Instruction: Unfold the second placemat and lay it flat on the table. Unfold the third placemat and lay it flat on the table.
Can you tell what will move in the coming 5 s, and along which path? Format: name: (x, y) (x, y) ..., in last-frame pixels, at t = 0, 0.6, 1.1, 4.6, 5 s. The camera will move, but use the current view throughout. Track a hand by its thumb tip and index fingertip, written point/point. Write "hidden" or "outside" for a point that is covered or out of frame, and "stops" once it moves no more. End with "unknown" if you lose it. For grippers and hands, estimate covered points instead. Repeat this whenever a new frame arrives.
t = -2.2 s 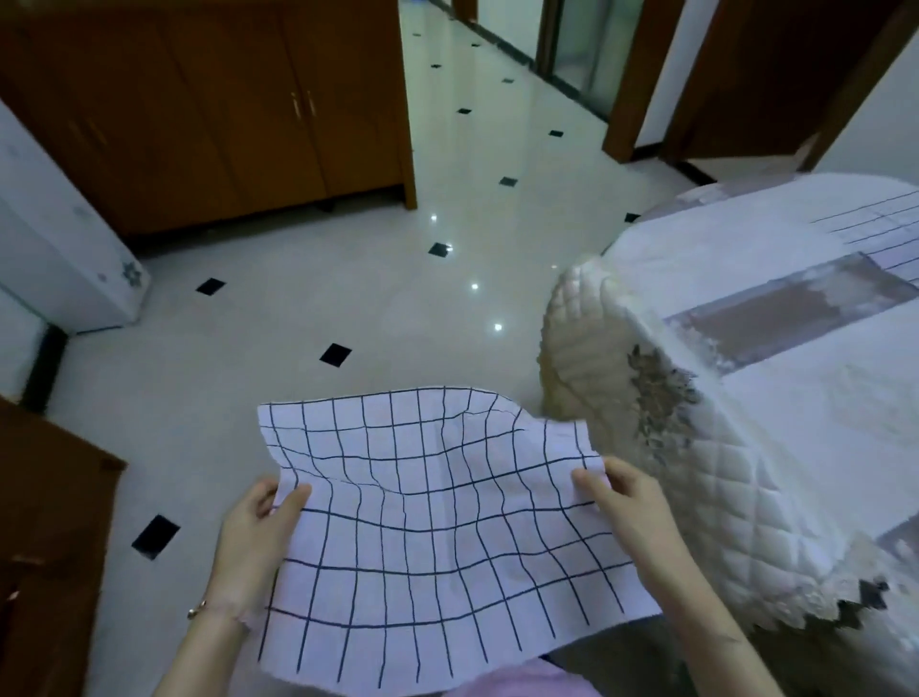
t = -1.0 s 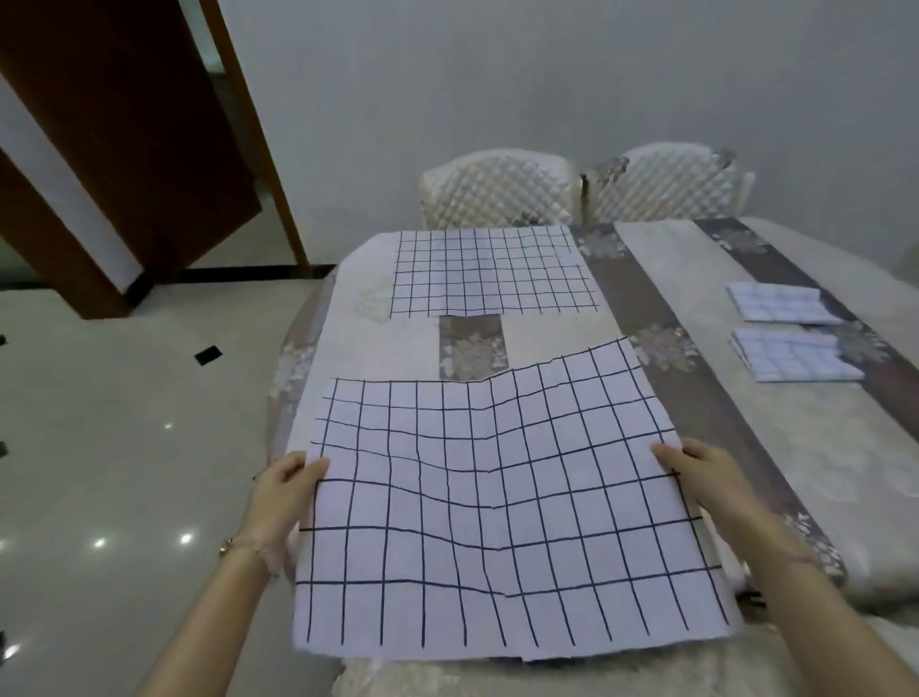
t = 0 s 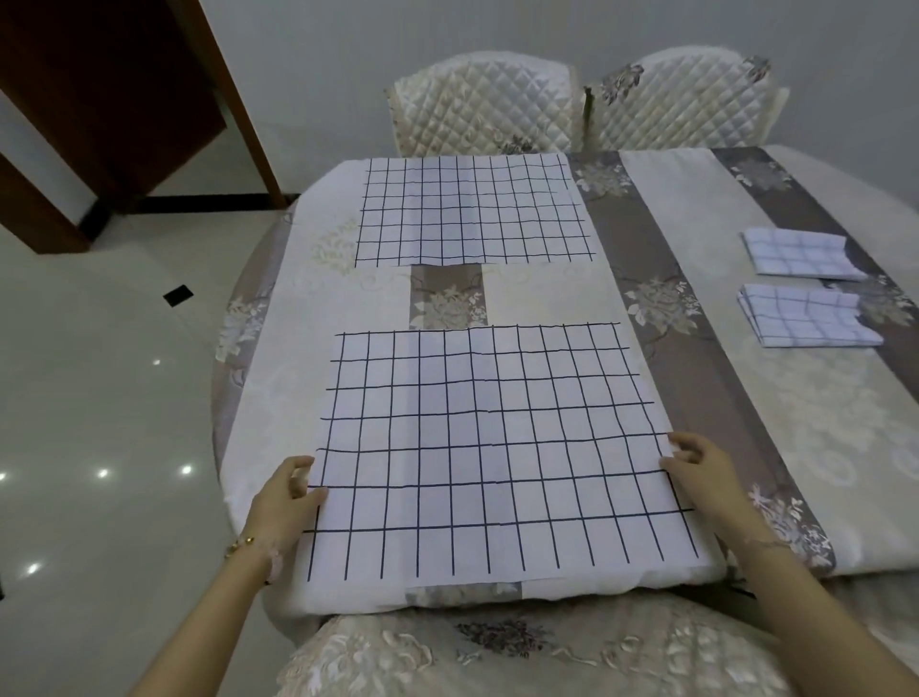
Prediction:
left hand: (324, 491)/(316, 467) (436, 504)/(436, 492) (428, 499)/(424, 480) unknown
right hand: (664, 460)/(668, 440) (557, 445)/(540, 426) (577, 445)/(577, 414) outside outside

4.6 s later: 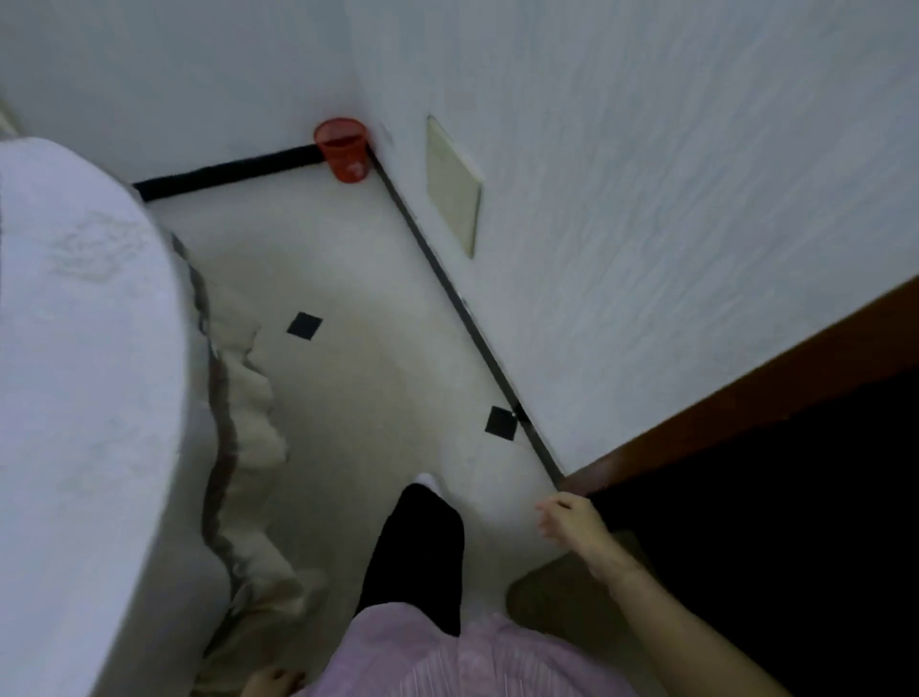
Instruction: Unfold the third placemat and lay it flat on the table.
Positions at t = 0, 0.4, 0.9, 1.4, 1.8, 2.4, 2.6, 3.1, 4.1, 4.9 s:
white grid-pattern placemat: outside outside outside outside outside outside outside (4, 275) (32, 285) (87, 326)
right hand: (547, 510)/(534, 513) (511, 395)/(512, 408) (370, 213)/(372, 218) (160, 194)/(163, 204) (38, 228)/(28, 239) outside outside (54, 242)/(47, 249) (49, 233)/(25, 243) (54, 259)/(51, 261)

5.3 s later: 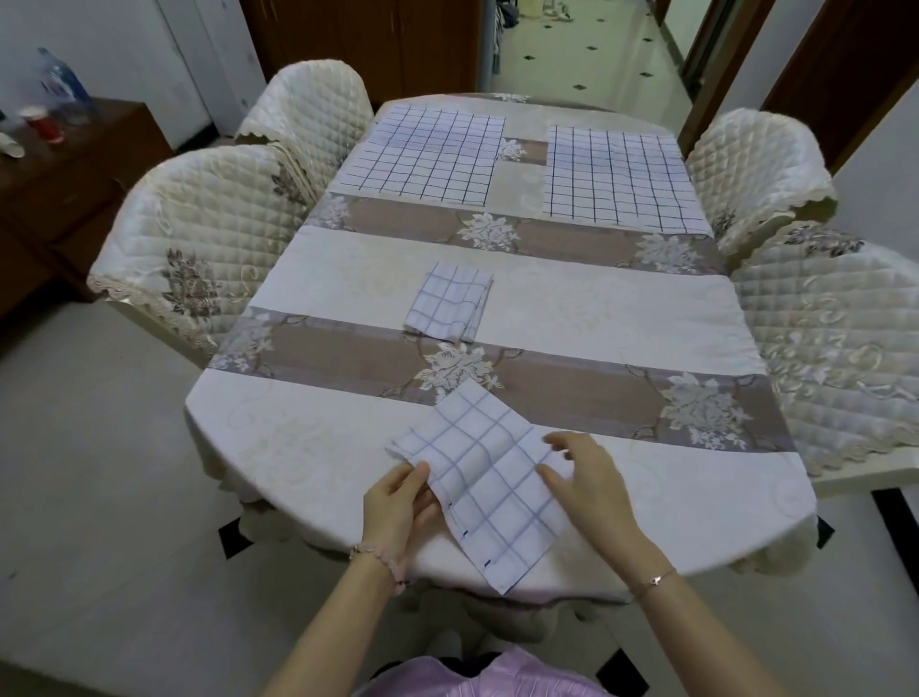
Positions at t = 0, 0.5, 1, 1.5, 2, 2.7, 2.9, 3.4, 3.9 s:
white grid-pattern placemat: (482, 481) (496, 475) (484, 460) (490, 470) (486, 465) (493, 460) (522, 466) (506, 430) (493, 472)
left hand: (430, 467)/(433, 474) (440, 467)/(455, 469) (365, 419)/(371, 424) (356, 434)/(351, 429) (541, 528)/(539, 483) (540, 488)/(536, 494) (497, 416)/(500, 433) (354, 349)/(361, 356) (340, 407)/(345, 412)
right hand: (540, 467)/(545, 440) (466, 457)/(464, 460) (597, 395)/(594, 401) (615, 482)/(609, 494) (570, 537)/(569, 544) (581, 509)/(578, 529) (626, 484)/(629, 503) (681, 410)/(671, 409) (659, 429)/(659, 440)

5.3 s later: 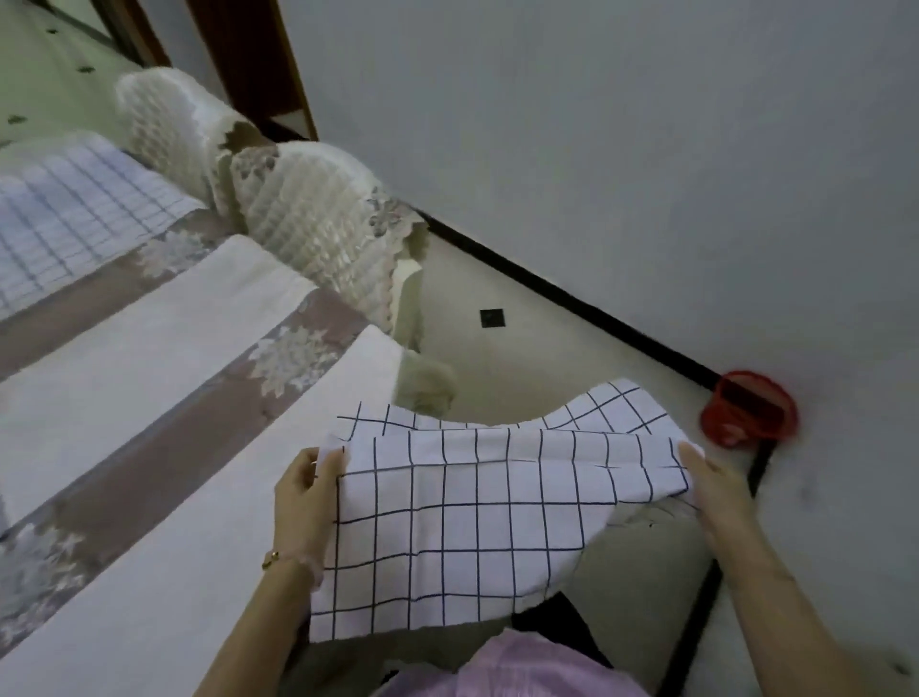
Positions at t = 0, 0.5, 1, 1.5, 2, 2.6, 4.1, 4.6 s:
white grid-pattern placemat: (495, 481) (595, 419) (580, 320) (464, 181) (255, 201) (199, 357) (217, 423) (217, 424)
left hand: (341, 446)/(350, 460) (510, 316)/(516, 327) (498, 229)/(504, 237) (390, 70)/(397, 89) (156, 66)/(179, 58) (181, 294)/(162, 344) (301, 391)/(294, 426) (264, 332)/(266, 355)
right hand: (679, 444)/(669, 447) (783, 360)/(770, 362) (714, 231)/(701, 242) (561, 71)/(554, 77) outside/(279, 5) (84, 117)/(79, 128) (148, 247)/(125, 248) (160, 272)/(142, 283)

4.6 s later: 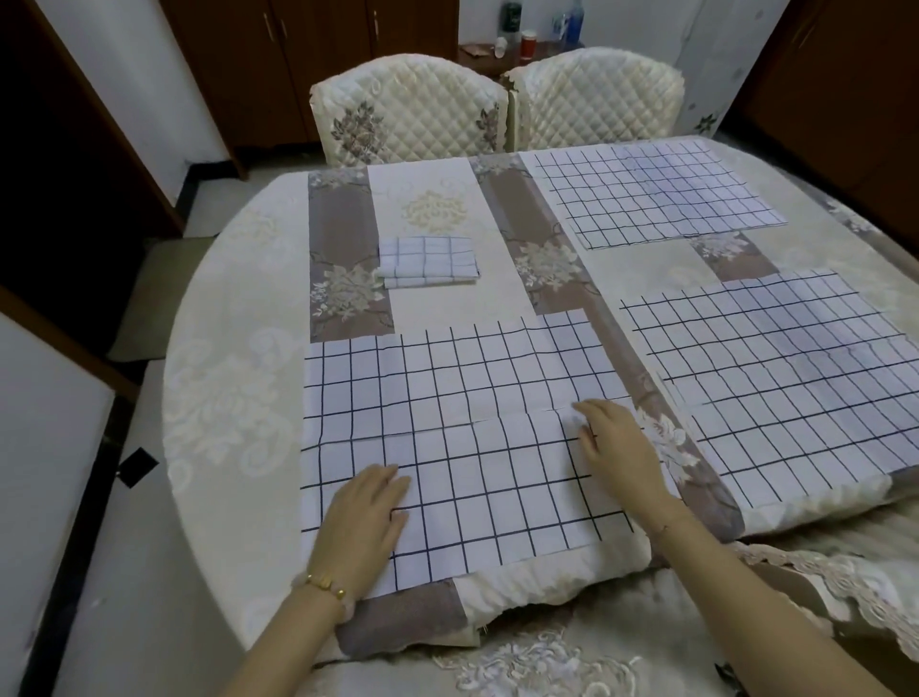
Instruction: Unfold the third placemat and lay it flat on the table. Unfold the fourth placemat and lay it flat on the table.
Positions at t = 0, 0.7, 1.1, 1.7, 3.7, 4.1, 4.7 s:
white grid-pattern placemat: (471, 438) (468, 417) stops
left hand: (404, 501)/(403, 494) (427, 524)/(426, 504) (410, 469)/(402, 460) (368, 456)/(359, 415) unknown
right hand: (586, 430)/(578, 409) (560, 393)/(553, 369) (573, 452)/(567, 421) (571, 483)/(567, 439) unknown

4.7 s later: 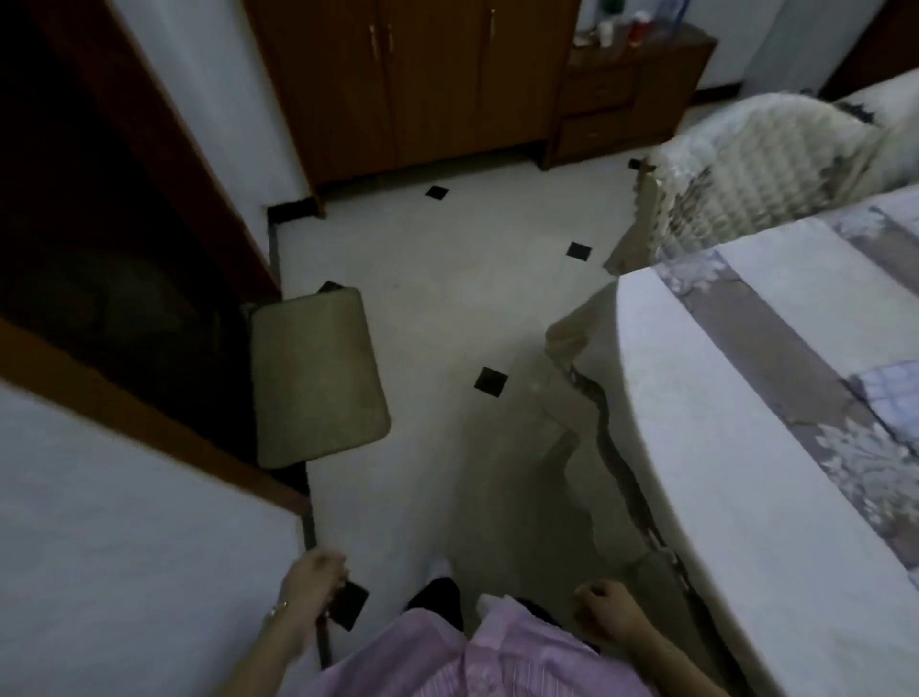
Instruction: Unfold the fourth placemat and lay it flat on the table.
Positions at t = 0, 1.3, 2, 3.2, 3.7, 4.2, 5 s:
white grid-pattern placemat: outside outside outside (762, 381) (757, 352) (734, 357) (744, 385)
left hand: (340, 549)/(351, 558) (676, 331)/(660, 348) (671, 321)/(670, 338) (733, 333)/(739, 327) (754, 321)/(762, 310) (760, 307)/(781, 300) (707, 303)/(710, 304)
right hand: (580, 602)/(581, 621) (863, 420)/(868, 415) (865, 373)/(879, 389) (833, 434)/(820, 415) (772, 317)/(803, 315) (777, 319)/(771, 316) (840, 428)/(831, 436)

